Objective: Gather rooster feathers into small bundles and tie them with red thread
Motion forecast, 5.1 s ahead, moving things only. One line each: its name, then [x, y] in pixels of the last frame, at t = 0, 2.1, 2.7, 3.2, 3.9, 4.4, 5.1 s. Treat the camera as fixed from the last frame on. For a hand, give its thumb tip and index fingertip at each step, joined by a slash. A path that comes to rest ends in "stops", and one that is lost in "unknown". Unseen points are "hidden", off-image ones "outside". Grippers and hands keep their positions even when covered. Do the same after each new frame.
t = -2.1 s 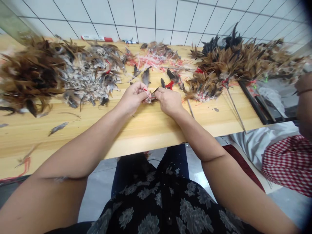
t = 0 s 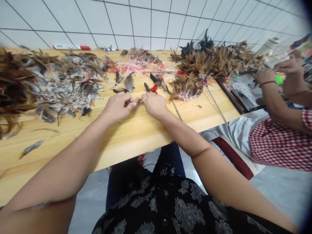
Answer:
broad grey feather with dark tip: [129, 81] [129, 81] [129, 81] [129, 81] [138, 78] [141, 78] [141, 78]
left hand: [132, 104]/[132, 107] [158, 93]/[160, 94] [82, 99]/[91, 101] [94, 98]/[100, 98] [134, 90]/[139, 86] [67, 82]/[56, 78] [81, 91]/[85, 90]

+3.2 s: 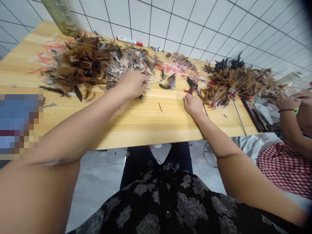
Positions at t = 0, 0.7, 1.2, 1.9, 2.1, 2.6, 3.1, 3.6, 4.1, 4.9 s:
small bundle of dark and brown feathers: hidden hidden hidden hidden hidden [152, 87] [158, 88] [160, 86] [159, 89] [155, 94]
broad grey feather with dark tip: [172, 81] [177, 80] [181, 81] stops
left hand: [143, 88]/[146, 89] [171, 89]/[174, 86] [128, 70]/[125, 66] [132, 80]/[134, 80] [136, 79]/[133, 79] [161, 89]/[147, 91] [158, 89]/[151, 91] [157, 88]/[152, 89] [156, 89]/[150, 91] [156, 96]/[150, 95]
right hand: [185, 98]/[185, 99] [184, 98]/[182, 98] [182, 100]/[180, 101] [176, 98]/[173, 100] [166, 94]/[163, 96] [150, 94]/[151, 95] [150, 91]/[157, 97] [153, 89]/[159, 96] [148, 94]/[157, 98] [150, 100]/[153, 102]

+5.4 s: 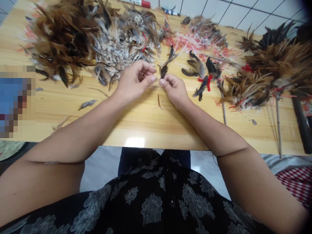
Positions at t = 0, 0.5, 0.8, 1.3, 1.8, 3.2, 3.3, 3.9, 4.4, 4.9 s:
small bundle of dark and brown feathers: [163, 72] [168, 68] [166, 70] [161, 75] [159, 78] [167, 68] [167, 68] [162, 74] stops
thin small brown feather: [159, 101] [161, 101] [157, 84] hidden hidden hidden hidden hidden hidden hidden
left hand: [163, 79]/[154, 78] [157, 101]/[157, 104] [157, 86]/[149, 85] [158, 82]/[149, 84] [153, 86]/[150, 84] [151, 88]/[153, 93] [150, 84]/[152, 88] [158, 75]/[150, 81] [156, 80]/[153, 85] [149, 69]/[142, 66]
right hand: [148, 77]/[160, 86] [155, 70]/[164, 81] [150, 77]/[161, 85] [146, 83]/[159, 89] [144, 87]/[158, 90] [150, 72]/[166, 83] [149, 74]/[164, 84] [148, 81]/[162, 88] [147, 85]/[159, 87] [150, 86]/[162, 88]

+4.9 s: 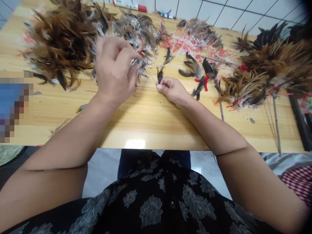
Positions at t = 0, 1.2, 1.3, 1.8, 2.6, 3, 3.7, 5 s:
small bundle of dark and brown feathers: [160, 76] [152, 79] [152, 79] [157, 71] [160, 65] [163, 67] [160, 70] [161, 68]
left hand: [147, 71]/[139, 68] [152, 84]/[150, 82] [153, 84]/[150, 82] [141, 62]/[132, 64] [154, 69]/[137, 67] [147, 67]/[138, 70] [157, 77]/[147, 74] [159, 72]/[145, 70]
right hand: [148, 87]/[160, 90] [147, 87]/[149, 86] [145, 88]/[150, 86] [151, 80]/[156, 85] [154, 73]/[160, 79] [154, 73]/[160, 81] [148, 76]/[158, 84] [143, 72]/[163, 85]

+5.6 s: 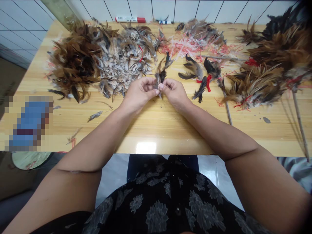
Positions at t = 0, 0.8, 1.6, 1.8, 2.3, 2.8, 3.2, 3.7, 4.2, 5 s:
small bundle of dark and brown feathers: [160, 76] [157, 80] [155, 80] [147, 77] [153, 78] [165, 69] [165, 68] stops
left hand: [160, 92]/[153, 84] [160, 81]/[149, 78] [162, 85]/[149, 88] [157, 80]/[144, 85] [164, 87]/[148, 88] [172, 88]/[157, 89] [170, 83]/[157, 88] [169, 85]/[155, 88] [164, 84]/[155, 88] [157, 76]/[145, 84]
right hand: [144, 80]/[163, 89] [153, 89]/[159, 93] [150, 92]/[156, 94] [144, 87]/[152, 90] [140, 90]/[158, 94] [146, 74]/[164, 85] [147, 72]/[164, 84] [145, 76]/[164, 84] [145, 75]/[165, 85] [149, 73]/[167, 83]

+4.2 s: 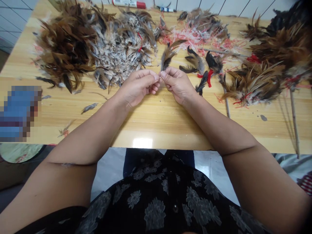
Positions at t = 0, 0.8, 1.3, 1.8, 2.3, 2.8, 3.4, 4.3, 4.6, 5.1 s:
small bundle of dark and brown feathers: [167, 58] [169, 59] [160, 66] [164, 65] [162, 64] [158, 64] [160, 61] [162, 67] [167, 62] [163, 68]
left hand: [164, 77]/[155, 80] [157, 68]/[144, 76] [160, 78]/[152, 79] [156, 46]/[141, 50] [85, 67]/[77, 70] [99, 79]/[94, 80] [146, 79]/[129, 76] [160, 78]/[148, 78] [145, 60]/[137, 61] [155, 80]/[151, 74]
right hand: [145, 65]/[165, 78] [149, 64]/[167, 76] [147, 81]/[160, 85] [156, 82]/[164, 84] [154, 80]/[163, 84] [154, 82]/[160, 85] [153, 78]/[159, 83] [145, 80]/[161, 85] [148, 74]/[166, 83] [143, 79]/[162, 87]

